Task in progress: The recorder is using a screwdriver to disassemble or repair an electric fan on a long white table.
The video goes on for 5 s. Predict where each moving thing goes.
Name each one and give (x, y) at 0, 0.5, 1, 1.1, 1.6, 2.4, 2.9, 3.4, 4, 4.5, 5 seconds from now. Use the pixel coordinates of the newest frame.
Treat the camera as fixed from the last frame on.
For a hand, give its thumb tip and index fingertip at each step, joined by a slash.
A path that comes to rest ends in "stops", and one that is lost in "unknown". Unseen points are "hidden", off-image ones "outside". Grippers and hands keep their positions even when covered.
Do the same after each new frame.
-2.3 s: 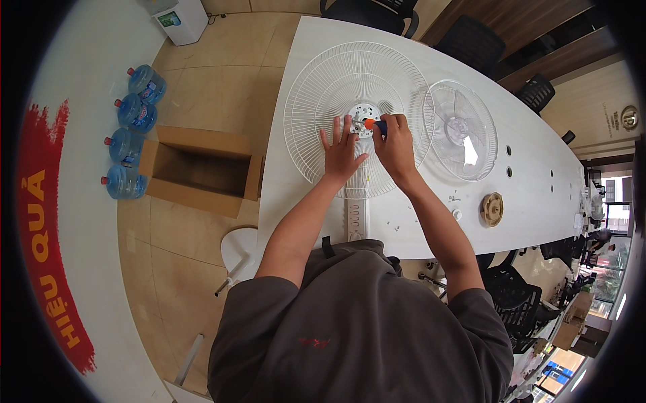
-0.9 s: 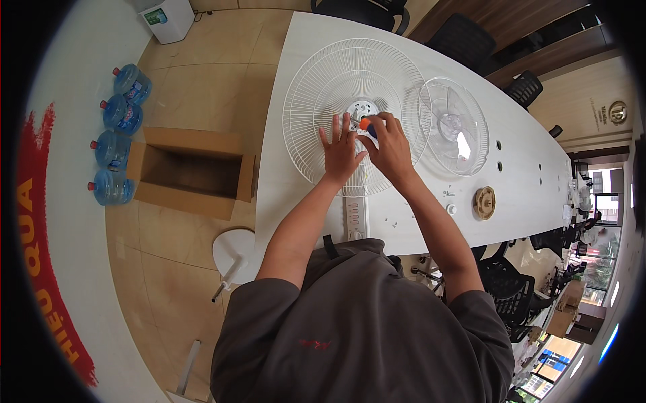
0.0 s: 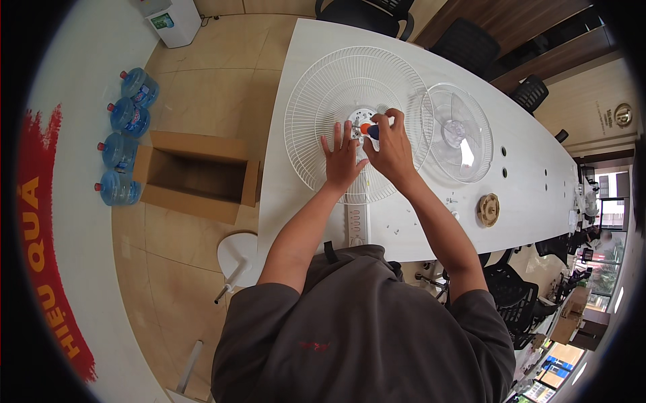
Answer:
orange and blue screwdriver: (365, 129) (367, 129) (368, 129) (368, 128) (367, 128) (368, 135) (371, 137) (369, 142) (368, 140) (369, 145) (369, 158)
right hand: (369, 132)/(375, 119) (372, 134)/(377, 117) (373, 136)/(377, 118) (372, 136)/(376, 118) (371, 137)/(377, 116) (375, 151)/(375, 136) (373, 150)/(379, 141) (372, 158)/(377, 150) (370, 154)/(374, 144) (369, 153)/(378, 149) (374, 168)/(379, 166)

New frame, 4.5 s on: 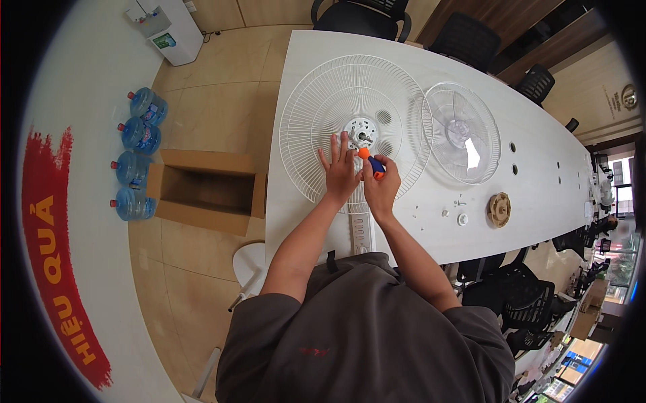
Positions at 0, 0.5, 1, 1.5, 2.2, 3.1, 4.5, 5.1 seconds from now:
orange and blue screwdriver: (365, 154) (367, 167) (411, 159) (400, 160) (400, 172) (410, 170) (425, 174) (398, 188)
white wire rear fan grille: (358, 132) (356, 135) (353, 136) (366, 137) (357, 144) (361, 154) (374, 159) (384, 162)
left hand: (364, 165)/(354, 152) (360, 172)/(350, 155) (357, 171)/(341, 149) (306, 159)/(298, 151) (300, 161)/(298, 152) (297, 175)/(296, 168) (304, 182)/(305, 174) (315, 179)/(314, 172)
right hand: (367, 162)/(376, 157) (372, 177)/(377, 174) (424, 165)/(424, 166) (401, 167)/(401, 165) (403, 180)/(403, 177) (404, 178)/(408, 173) (419, 182)/(425, 178) (399, 203)/(406, 191)

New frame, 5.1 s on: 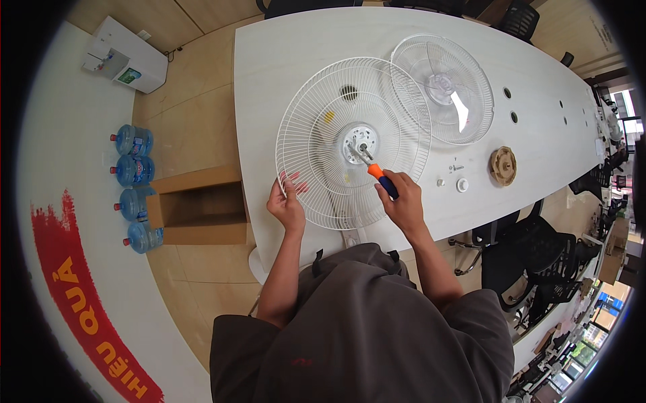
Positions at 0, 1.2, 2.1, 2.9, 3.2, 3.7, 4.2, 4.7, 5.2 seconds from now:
orange and blue screwdriver: (376, 170) (374, 158) (377, 153) (377, 150) (376, 152) (375, 155) (379, 161) (380, 159) (402, 171)
right hand: (380, 186)/(386, 172) (380, 170)/(384, 160) (377, 158)/(399, 142) (381, 157)/(400, 135) (384, 156)/(401, 135) (389, 131)/(405, 125) (375, 163)/(391, 155) (380, 162)/(391, 162) (403, 173)/(415, 174)

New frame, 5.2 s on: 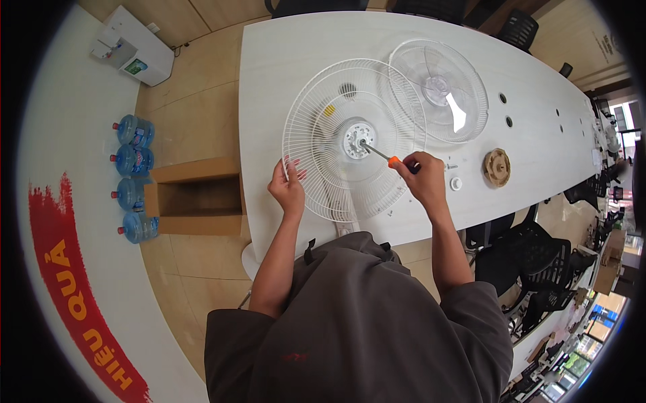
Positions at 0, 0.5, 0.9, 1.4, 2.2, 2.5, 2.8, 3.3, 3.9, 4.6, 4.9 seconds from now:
orange and blue screwdriver: (394, 162) (442, 213) (436, 205) (427, 165) (426, 145) (425, 134) (428, 139) (437, 152) (441, 164) (482, 170) (504, 175)
white wire rear fan grille: (357, 139) (347, 136) (342, 136) (347, 137) (338, 129) (331, 127) (340, 128) (358, 133) (369, 143) (408, 134) (445, 122)
left hand: (291, 162)/(290, 155) (278, 160)/(277, 154) (275, 160)/(273, 154) (276, 162)/(274, 155) (264, 166)/(263, 160) (258, 168)/(257, 163) (264, 171)/(261, 164) (285, 164)/(283, 158) (302, 163)/(300, 158) (334, 144)/(332, 136) (378, 131)/(370, 114)
right hand: (395, 165)/(407, 166) (445, 211)/(446, 216) (439, 203)/(440, 209) (412, 169)/(416, 171) (408, 148)/(414, 147) (406, 138)/(411, 136) (410, 142)/(416, 141) (418, 154)/(425, 153) (426, 166)/(431, 164) (464, 166)/(469, 168) (489, 166)/(491, 166)

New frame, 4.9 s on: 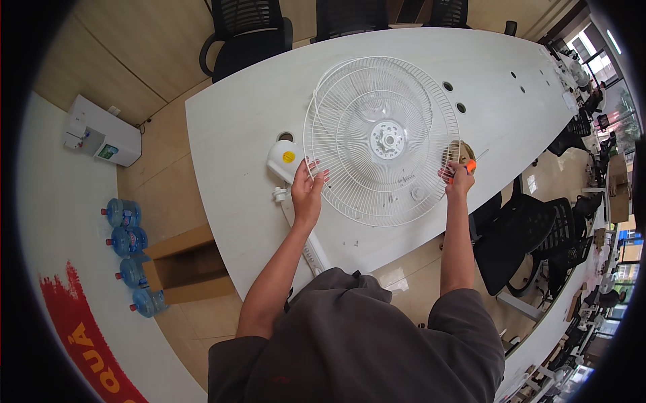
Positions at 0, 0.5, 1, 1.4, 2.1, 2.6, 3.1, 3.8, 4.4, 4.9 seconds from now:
orange and blue screwdriver: (470, 166) (541, 181) (556, 169) (551, 154) (559, 152) (481, 106) (428, 108) (467, 210) (397, 210) (370, 207)
white wire rear fan grille: (387, 140) (475, 125) (484, 135) (475, 133) (483, 126) (407, 105) (368, 105) (371, 101) stops
clear plastic fan blade: (374, 106) (374, 106) (370, 110) (371, 109) (352, 83) (272, 82) (295, 106) (374, 105) (375, 96) (375, 96)
left hand: (319, 173)/(310, 158) (353, 145)/(343, 131) (357, 130)/(364, 112) (354, 118)/(361, 111) (338, 100)/(348, 87) (267, 111)/(265, 93) (285, 135)/(285, 118) (368, 124)/(368, 103) (314, 247)/(286, 246) (332, 249)/(302, 241)
right hand: (452, 163)/(454, 163) (525, 173)/(528, 176) (541, 168)/(543, 170) (536, 155)/(541, 158) (543, 152)/(549, 155) (462, 117)/(469, 119) (413, 127)/(417, 125) (449, 218)/(452, 222) (385, 220)/(390, 221) (368, 209)/(380, 204)

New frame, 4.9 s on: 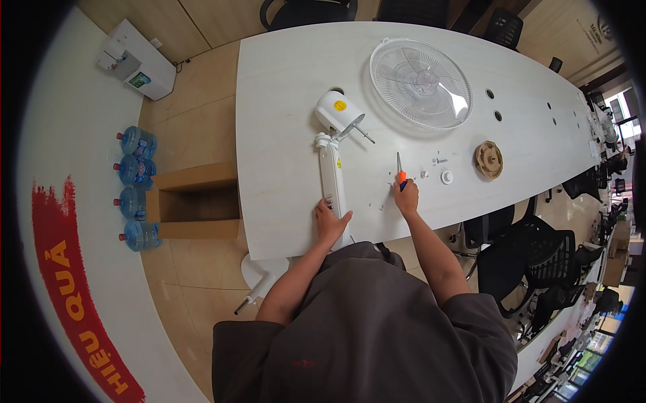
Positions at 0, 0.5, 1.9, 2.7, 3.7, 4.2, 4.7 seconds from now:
white fan body with motor: (331, 176) (328, 174) (310, 168) (313, 166) (300, 167) (293, 174) (285, 177)
left hand: (350, 214)/(322, 199) (349, 218)/(321, 204) (342, 215)/(310, 207) (347, 202)/(316, 200) (323, 189)/(317, 186) (314, 201)/(304, 195) (306, 203)/(293, 195)
right hand: (393, 184)/(404, 183) (364, 141)/(372, 128) (321, 108)/(318, 110) (320, 107)/(318, 107) (333, 108)/(330, 116) (334, 107)/(332, 115) (326, 109)/(324, 117)

